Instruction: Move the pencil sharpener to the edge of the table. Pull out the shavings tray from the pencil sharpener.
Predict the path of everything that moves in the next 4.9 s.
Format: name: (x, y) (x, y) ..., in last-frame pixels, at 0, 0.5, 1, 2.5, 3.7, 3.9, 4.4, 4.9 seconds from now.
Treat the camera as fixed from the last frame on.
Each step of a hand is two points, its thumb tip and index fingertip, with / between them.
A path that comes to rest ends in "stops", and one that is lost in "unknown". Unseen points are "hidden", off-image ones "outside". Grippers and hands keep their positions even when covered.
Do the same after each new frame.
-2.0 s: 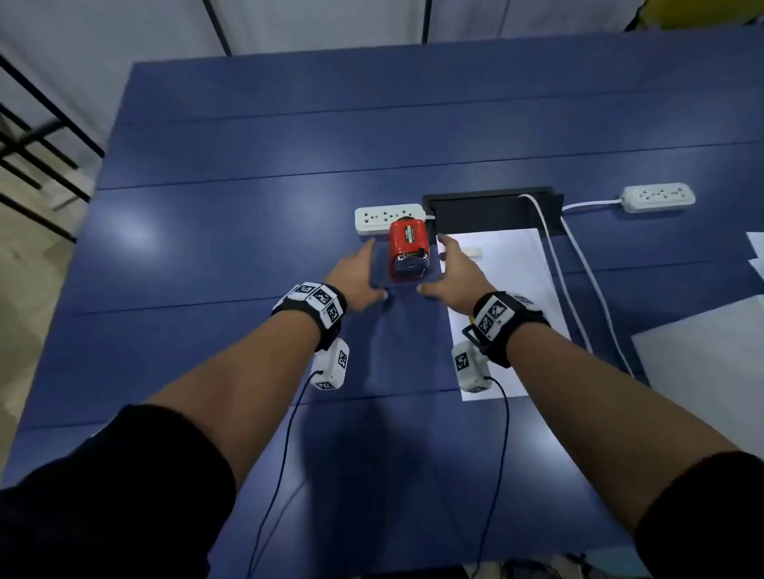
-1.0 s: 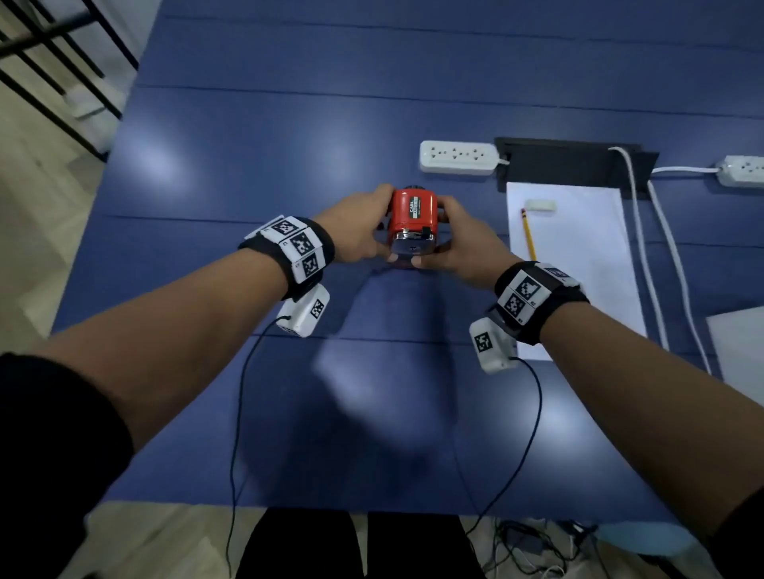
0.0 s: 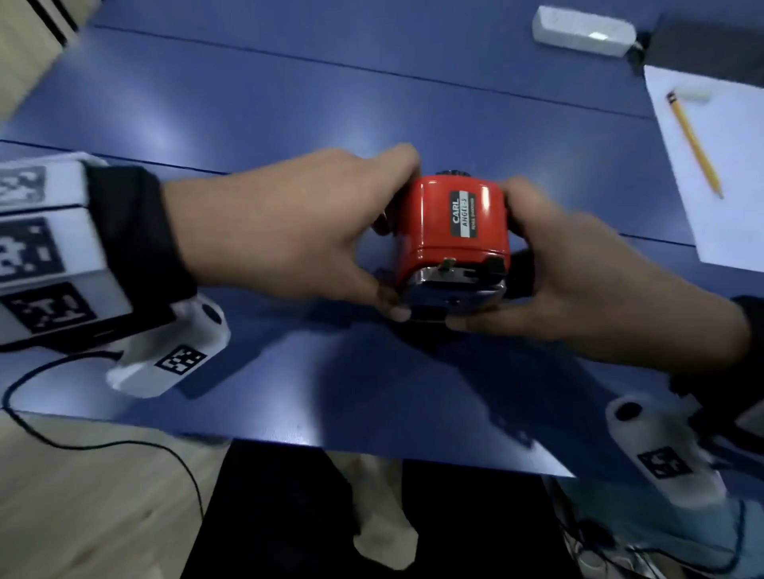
red pencil sharpener: (452, 241) (442, 250) (431, 252) (421, 286) (417, 291) (415, 291) (413, 295) (415, 299)
clear plastic shavings tray: hidden (437, 315) (439, 304) (451, 324) (445, 325) (446, 324) (449, 329) (455, 330)
left hand: (410, 322)/(400, 213) (408, 335)/(420, 217) (409, 343)/(390, 248) (410, 352)/(449, 187) (409, 347)/(436, 220) (407, 345)/(434, 220) (407, 350)/(429, 222) (418, 368)/(435, 227)
right hand: (454, 331)/(459, 218) (456, 329)/(461, 215) (441, 335)/(452, 238) (443, 344)/(465, 276) (428, 354)/(458, 278) (434, 349)/(464, 279) (440, 354)/(467, 293) (428, 373)/(461, 273)

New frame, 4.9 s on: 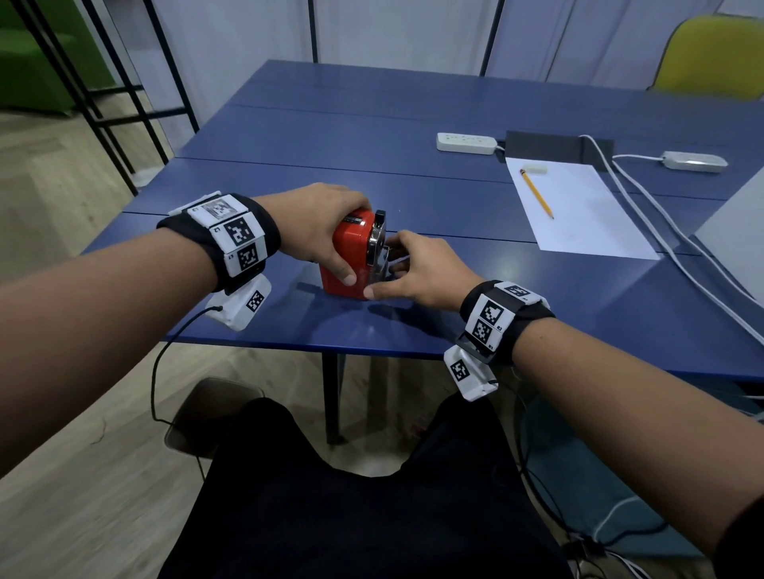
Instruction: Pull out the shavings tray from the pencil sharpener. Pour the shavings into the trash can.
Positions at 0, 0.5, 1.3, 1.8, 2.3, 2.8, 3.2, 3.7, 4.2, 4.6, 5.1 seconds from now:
red pencil sharpener: (353, 252) (354, 252) (349, 253) (348, 254) (347, 255) (337, 247) stops
clear plastic shavings tray: (381, 276) (378, 276) (380, 277) (379, 277) (380, 279) (387, 276) (388, 281) (373, 294) (310, 320) (197, 358) (134, 406)
left hand: (356, 284)/(363, 222) (361, 283)/(366, 225) (358, 284)/(363, 227) (357, 284)/(362, 227) (351, 284)/(360, 226) (337, 278)/(353, 219) (332, 279)/(357, 193) (351, 325)/(319, 250) (317, 356)/(306, 293) (212, 397)/(186, 335) (144, 444)/(125, 390)
right hand: (365, 293)/(383, 250) (366, 290)/(383, 254) (371, 291)/(389, 256) (373, 293)/(392, 257) (374, 294)/(394, 259) (389, 299)/(409, 268) (390, 304)/(411, 271) (379, 319)/(399, 281) (320, 353)/(331, 295) (213, 389)/(221, 318) (150, 437)/(154, 371)

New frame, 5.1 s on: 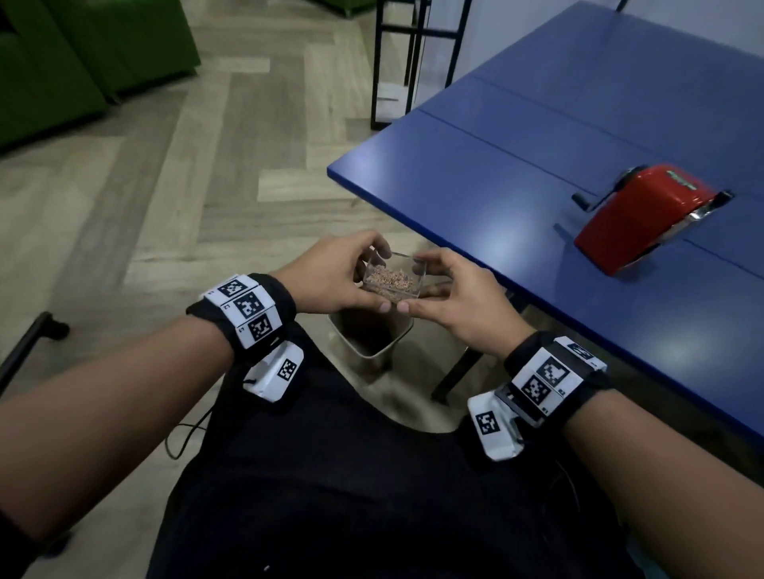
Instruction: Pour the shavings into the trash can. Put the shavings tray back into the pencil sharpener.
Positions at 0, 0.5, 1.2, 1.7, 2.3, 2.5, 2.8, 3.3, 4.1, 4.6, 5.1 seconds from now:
clear plastic shavings tray: (393, 277) (381, 281) (375, 302) (371, 307) (369, 310) (370, 310) (378, 306) (378, 303) (382, 290) (374, 296) (441, 318)
left hand: (390, 312)/(385, 260) (373, 305)/(372, 267) (359, 316)/(356, 283) (335, 294)/(339, 280) (339, 298)/(342, 286) (339, 298)/(342, 288) (338, 302)/(342, 296) (369, 311)/(365, 289) (376, 306)/(377, 278) (359, 310)/(360, 281) (416, 337)/(426, 292)
right hand: (399, 310)/(415, 257) (396, 282)/(402, 272) (386, 304)/(385, 305) (374, 324)/(381, 310) (375, 329)/(377, 315) (371, 325)/(377, 312) (380, 307)/(390, 310) (388, 307)/(390, 308) (382, 304)/(390, 279) (379, 311)/(385, 286) (449, 346)/(458, 303)

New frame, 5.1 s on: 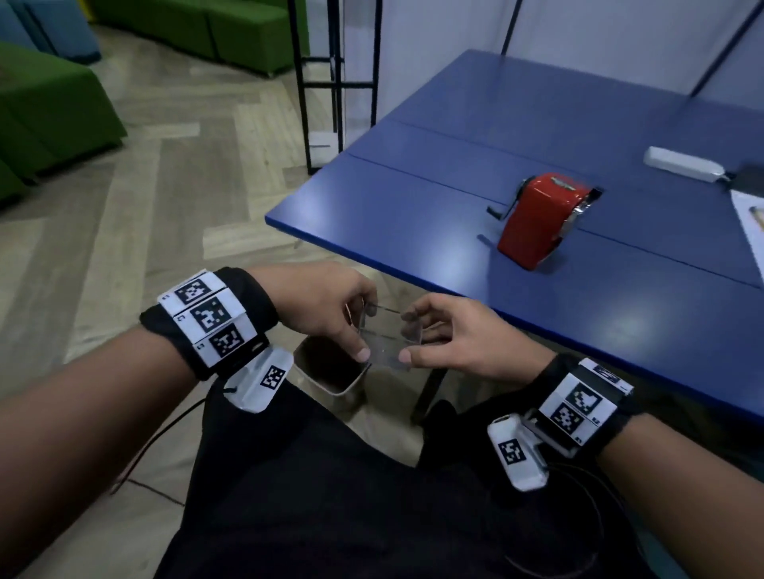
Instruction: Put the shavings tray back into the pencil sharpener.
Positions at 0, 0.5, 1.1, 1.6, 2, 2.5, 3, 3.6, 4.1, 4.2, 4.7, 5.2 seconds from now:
red pencil sharpener: (543, 220) (543, 220) (540, 224) (547, 231) stops
clear plastic shavings tray: (388, 335) (579, 302) (585, 268) (585, 264) (579, 264) (583, 266) (577, 266) (573, 264) (566, 262) (565, 262) stops
left hand: (367, 357)/(371, 315) (532, 259)/(559, 181) (539, 237)/(554, 194) (556, 247)/(564, 204) (560, 249)/(564, 204) (561, 254)/(563, 211) (562, 253)/(562, 213) (560, 253)/(564, 212) (540, 248)/(561, 205) (542, 248)/(563, 204) (548, 249)/(564, 204) (551, 250)/(561, 204)
right hand: (398, 359)/(402, 319) (584, 328)/(599, 291) (592, 288)/(610, 260) (593, 279)/(604, 250) (577, 275)/(591, 245) (582, 285)/(584, 264) (578, 275)/(597, 248) (563, 273)/(584, 250) (559, 280)/(581, 253) (557, 279)/(579, 253) (560, 275)/(578, 254) (557, 265)/(564, 268)

